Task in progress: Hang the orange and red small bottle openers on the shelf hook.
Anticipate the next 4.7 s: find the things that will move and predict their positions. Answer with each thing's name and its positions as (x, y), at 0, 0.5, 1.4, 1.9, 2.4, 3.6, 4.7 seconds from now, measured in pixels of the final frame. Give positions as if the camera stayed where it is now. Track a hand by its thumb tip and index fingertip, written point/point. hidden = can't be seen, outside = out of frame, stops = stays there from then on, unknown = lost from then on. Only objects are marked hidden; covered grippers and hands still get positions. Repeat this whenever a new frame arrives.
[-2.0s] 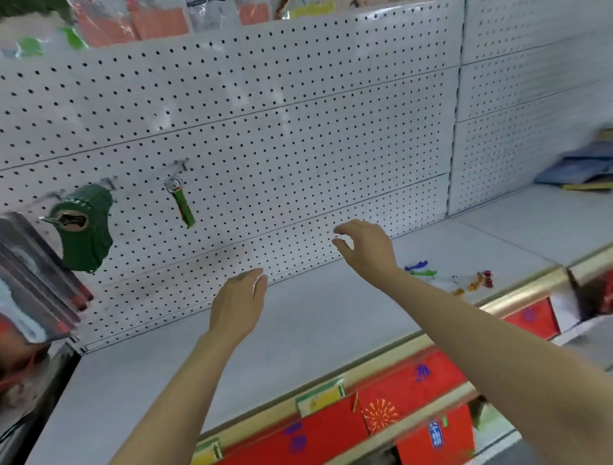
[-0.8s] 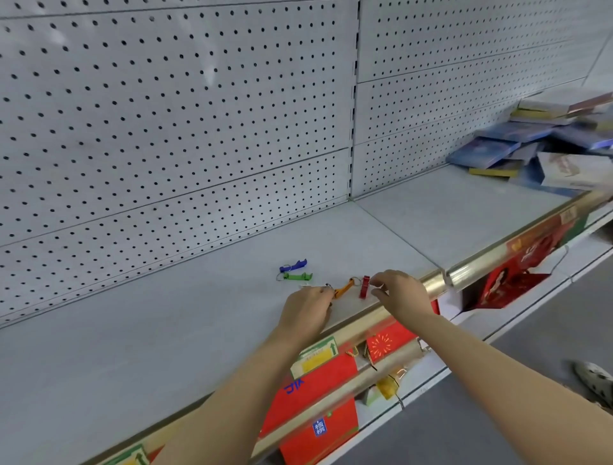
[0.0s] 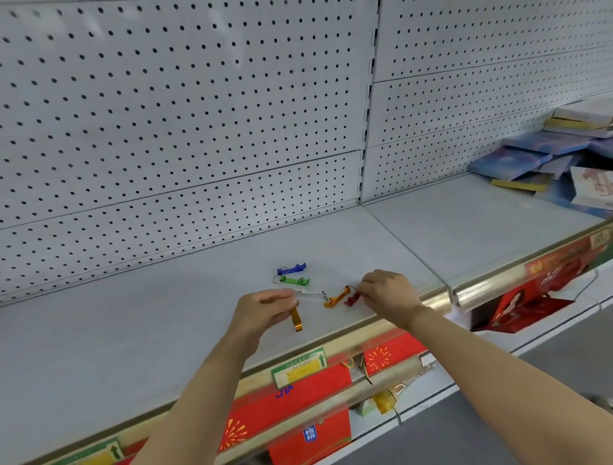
orange small bottle opener: (296, 319) (281, 314) outside outside hidden outside hidden
red small bottle opener: (352, 299) (343, 276) (145, 307) outside outside outside outside
left hand: (294, 302)/(294, 292) (278, 289)/(283, 289) (22, 293)/(36, 286) outside outside outside outside
right hand: (372, 295)/(370, 299) (351, 263)/(347, 265) (129, 272)/(133, 281) outside outside outside outside

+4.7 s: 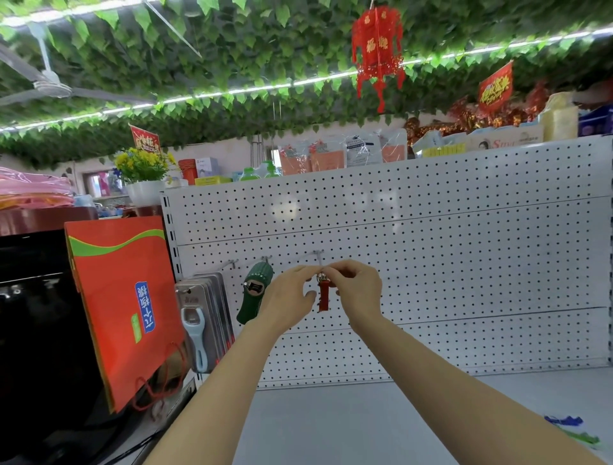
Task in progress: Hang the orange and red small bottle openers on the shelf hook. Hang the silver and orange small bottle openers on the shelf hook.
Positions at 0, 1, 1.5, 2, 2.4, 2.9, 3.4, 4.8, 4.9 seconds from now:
silver small bottle opener: hidden hidden hidden (610, 452) (601, 449) (590, 444) (530, 385) (332, 300) (328, 296)
orange small bottle opener: outside outside outside outside outside outside (588, 403) (368, 322) (358, 317)
left hand: (311, 291)/(323, 264) (334, 328)/(315, 309) (482, 416)/(467, 421) (589, 438)/(594, 439) outside (596, 433)/(599, 438) (527, 368)/(532, 370) (321, 267)/(324, 271) (315, 265)/(319, 267)
right hand: (326, 269)/(323, 271) (408, 321)/(409, 304) outside/(601, 382) outside outside outside (573, 376)/(572, 378) (366, 291)/(366, 297) (359, 287)/(356, 291)

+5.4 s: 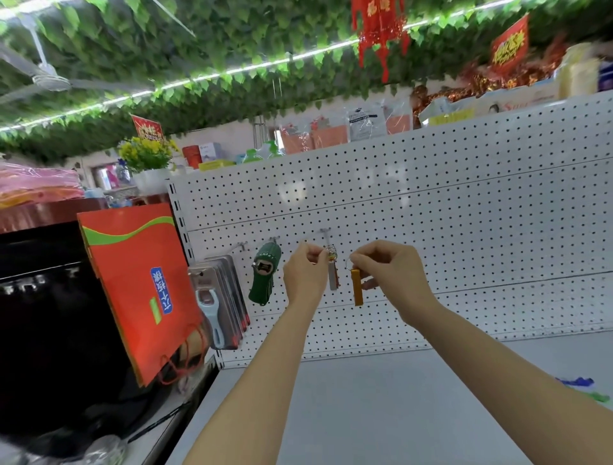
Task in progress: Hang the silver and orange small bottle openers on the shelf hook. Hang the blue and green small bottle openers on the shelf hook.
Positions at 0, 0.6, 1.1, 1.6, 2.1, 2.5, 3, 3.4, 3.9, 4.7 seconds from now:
orange small bottle opener: (357, 287) (338, 275) (334, 272) (332, 274) (332, 274) (332, 274) (332, 274) hidden hidden hidden
blue small bottle opener: (577, 382) (577, 382) (577, 382) (577, 382) (577, 382) (577, 382) (577, 382) (577, 382) (566, 381) (533, 369)
green small bottle opener: (597, 396) (597, 396) (597, 396) (597, 396) (597, 396) (597, 396) (597, 396) (597, 396) (575, 392) hidden
left hand: (323, 249)/(325, 252) (316, 268)/(328, 248) (313, 265)/(327, 247) (322, 270)/(323, 256) (357, 324)/(346, 307) (488, 381)/(475, 361) (554, 391)/(542, 378) (546, 369)/(545, 365) (553, 378)/(552, 377) (538, 360)/(526, 357)
right hand: (354, 256)/(352, 260) (334, 248)/(333, 252) (330, 247)/(328, 252) (345, 257)/(342, 258) (434, 304)/(430, 293) (601, 371)/(588, 356) outside (599, 399)/(591, 390) (591, 415)/(582, 395) (558, 387)/(560, 390)

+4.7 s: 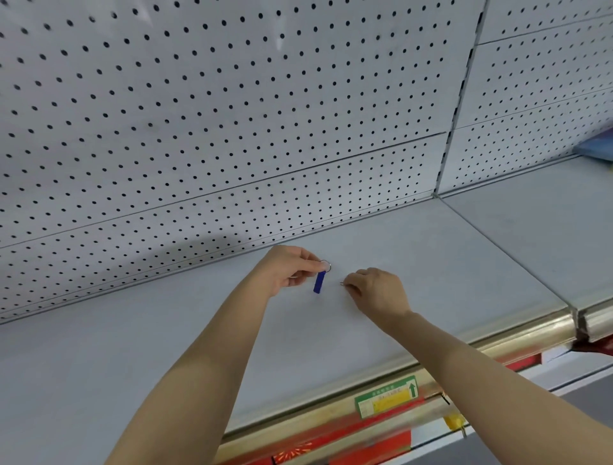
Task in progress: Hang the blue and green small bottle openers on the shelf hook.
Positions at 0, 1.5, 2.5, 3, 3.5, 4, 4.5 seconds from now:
blue small bottle opener: (319, 282) outside outside outside outside stops
left hand: (329, 268)/(320, 264) outside outside outside outside outside outside

